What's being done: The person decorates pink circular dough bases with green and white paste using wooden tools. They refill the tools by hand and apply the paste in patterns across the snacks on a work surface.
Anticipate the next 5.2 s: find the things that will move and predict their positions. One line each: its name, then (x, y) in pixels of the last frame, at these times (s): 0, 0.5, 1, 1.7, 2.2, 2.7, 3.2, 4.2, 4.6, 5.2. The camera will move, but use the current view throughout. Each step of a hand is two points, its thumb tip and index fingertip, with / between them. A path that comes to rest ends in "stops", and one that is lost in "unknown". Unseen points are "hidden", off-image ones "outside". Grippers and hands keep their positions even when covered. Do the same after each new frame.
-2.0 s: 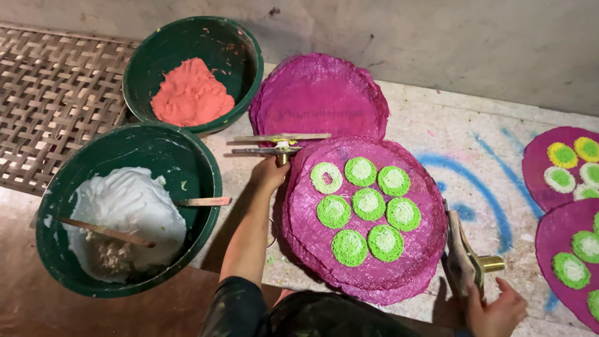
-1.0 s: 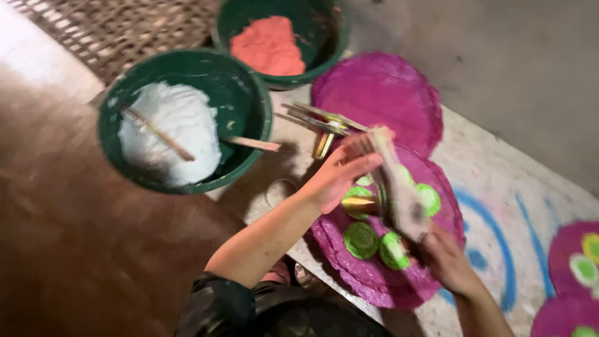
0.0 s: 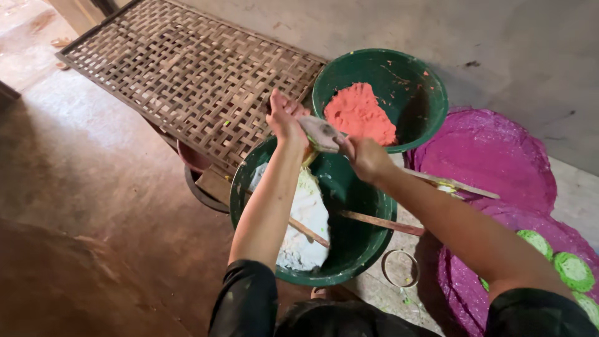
wooden dough press with brass barrel and green residue: (320, 136) (324, 135) (358, 171) (418, 293) (408, 204) (344, 162) (243, 175) (315, 82) (314, 78) (363, 135)
wooden spatula with pink-stained tip: (382, 223) (382, 223) (382, 223) (382, 223) (382, 223) (382, 223) (355, 212) (366, 95) (360, 117) (403, 138)
left hand: (276, 90)/(284, 106) (297, 150)/(301, 149) (348, 204)/(340, 173) (400, 291)/(405, 285) (372, 211)/(375, 199) (345, 186)/(364, 172) (273, 183)/(266, 167) (331, 91)/(325, 90) (330, 86)/(324, 85) (371, 148)/(373, 123)
right hand: (338, 142)/(346, 154) (353, 148)/(359, 164) (397, 204)/(395, 189) (486, 321)/(497, 311) (524, 139)/(518, 151) (433, 79)/(425, 71) (381, 216)/(384, 208) (384, 99)/(371, 88) (386, 117)/(374, 107) (436, 136)/(416, 130)

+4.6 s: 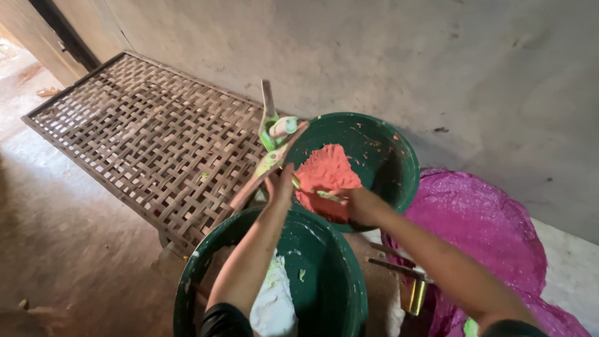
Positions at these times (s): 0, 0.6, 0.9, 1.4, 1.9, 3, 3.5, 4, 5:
wooden dough press with brass barrel and green residue: (274, 154) (315, 235) (298, 243) (288, 250) (308, 253) (296, 256) (285, 240) (281, 232) (380, 327)
wooden spatula with pink-stained tip: (326, 195) (365, 242) (364, 265) (363, 275) (409, 287) (366, 286) (326, 299) (342, 267) (337, 202)
left hand: (290, 164)/(285, 161) (323, 266)/(323, 236) (312, 286)/(303, 257) (301, 292)/(296, 259) (311, 283)/(311, 262) (301, 287)/(305, 260) (297, 287)/(267, 241) (302, 268)/(253, 222) outside
right hand: (348, 205)/(336, 192) (395, 260)/(373, 248) (405, 301)/(385, 286) (412, 323)/(390, 301) (380, 334)/(364, 311) outside/(376, 313) outside/(340, 319) (360, 325)/(341, 291) outside/(506, 315)

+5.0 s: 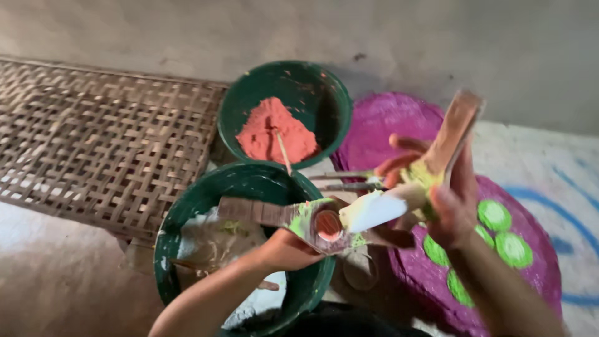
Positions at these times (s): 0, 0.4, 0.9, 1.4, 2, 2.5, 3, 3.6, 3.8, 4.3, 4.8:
wooden dough press with brass barrel and green residue: (342, 220) (374, 290) (516, 250) (472, 202) (456, 190) (407, 133) (402, 136) stops
pink round mat with eight dough rounds: (487, 248) (487, 248) (487, 248) (487, 248) (487, 248) (487, 248) (568, 227) (535, 254) (519, 254) (530, 240) outside
left hand: (344, 247)/(342, 211) (402, 309)/(413, 286) (517, 239)/(549, 188) (437, 151)/(453, 158) (423, 128)/(449, 133) (424, 234)/(414, 217) (425, 245)/(420, 233) (444, 248)/(437, 237) (440, 245)/(435, 242) (501, 213)/(491, 210) outside
right hand: (430, 189)/(406, 143) (436, 317)/(444, 294) outside/(563, 305) (526, 211)/(513, 232) (506, 195)/(485, 212) (435, 149)/(450, 135) (534, 190)/(533, 182) (546, 226)/(549, 226) (556, 228)/(563, 222) outside outside

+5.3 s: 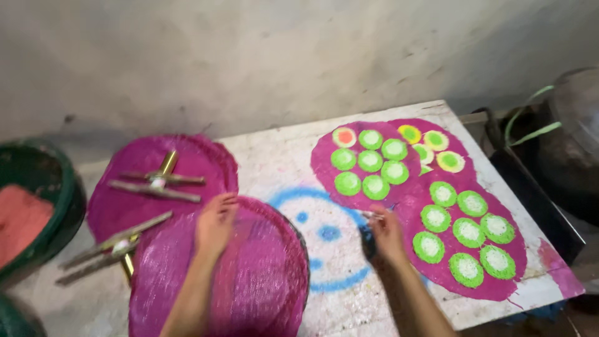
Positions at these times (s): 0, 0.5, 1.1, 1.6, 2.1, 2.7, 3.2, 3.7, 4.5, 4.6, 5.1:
wooden dough press with brass barrel and yellow residue: (122, 250) (122, 250) (122, 250) (110, 253) (131, 221) (153, 306) (152, 310) (142, 316) (274, 273) (268, 268) outside
stack of pink round mats: (221, 273) (234, 278) (230, 282) stops
thin white ring mold: hidden hidden outside outside outside outside outside outside (178, 289) (186, 263) (203, 246)
left hand: (234, 206)/(231, 194) (168, 314)/(155, 301) outside outside (102, 315)/(94, 305) (22, 297)/(55, 298) (49, 302)/(74, 306) (17, 309)/(49, 316) (156, 327)/(116, 282) (164, 314)/(127, 261) outside
right hand: (373, 221)/(375, 212) (303, 287)/(313, 260) (201, 270)/(199, 248) (119, 226)/(114, 220) (137, 269)/(150, 247) (172, 299)/(202, 318) (150, 312)/(183, 318) (154, 315)/(176, 311) (287, 313)/(269, 323) (272, 313)/(265, 322) outside

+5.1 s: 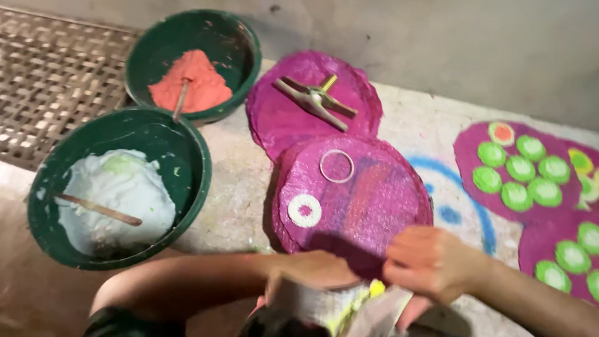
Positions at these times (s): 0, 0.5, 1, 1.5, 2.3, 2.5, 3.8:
wooden dough press with brass barrel and yellow residue: (351, 304) (201, 287) (68, 215) outside (9, 221) (10, 210) outside
brown wooden spatula: (98, 209) (98, 209) (98, 209) (127, 222) (130, 154) (134, 155) (186, 162)
left hand: (335, 312)/(353, 299) (200, 285)/(214, 268) (70, 243)/(99, 226) (12, 242)/(17, 231) (21, 238)/(28, 221) (31, 224)/(31, 208) (30, 198)/outside
right hand: (397, 332)/(401, 279) (256, 286)/(277, 279) (101, 153)/(69, 140) (75, 222)/(73, 214) (73, 150)/(42, 139) (82, 158)/(50, 146) (130, 169)/(124, 175)

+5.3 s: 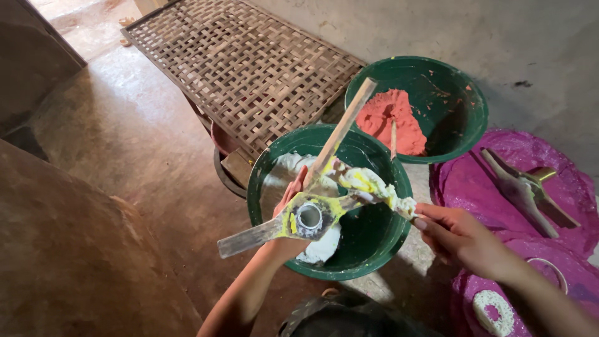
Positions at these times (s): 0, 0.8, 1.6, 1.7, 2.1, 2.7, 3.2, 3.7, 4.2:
wooden dough press with brass barrel and yellow residue: (310, 211) (340, 223) (303, 194) (302, 191) (325, 204) (308, 194) (317, 211) (287, 171) (299, 171)
brown wooden spatula: (386, 195) (396, 150) (388, 251) (400, 272) (392, 194) (355, 201) (400, 215) (322, 213) (344, 196)
left hand: (326, 216)/(325, 191) (348, 228)/(325, 187) (324, 208)/(297, 158) (319, 200)/(297, 155) (340, 209)/(326, 172) (325, 197)/(301, 161) (329, 219)/(325, 182) (302, 180)/(284, 153) (301, 175)/(289, 146)
right hand: (418, 222)/(405, 225) (369, 190)/(371, 181) (417, 272)/(409, 254) (425, 285)/(421, 274) (418, 228)/(406, 202) (387, 226)/(378, 207) (352, 226)/(350, 215) (343, 222)/(330, 199) (365, 211)/(351, 194)

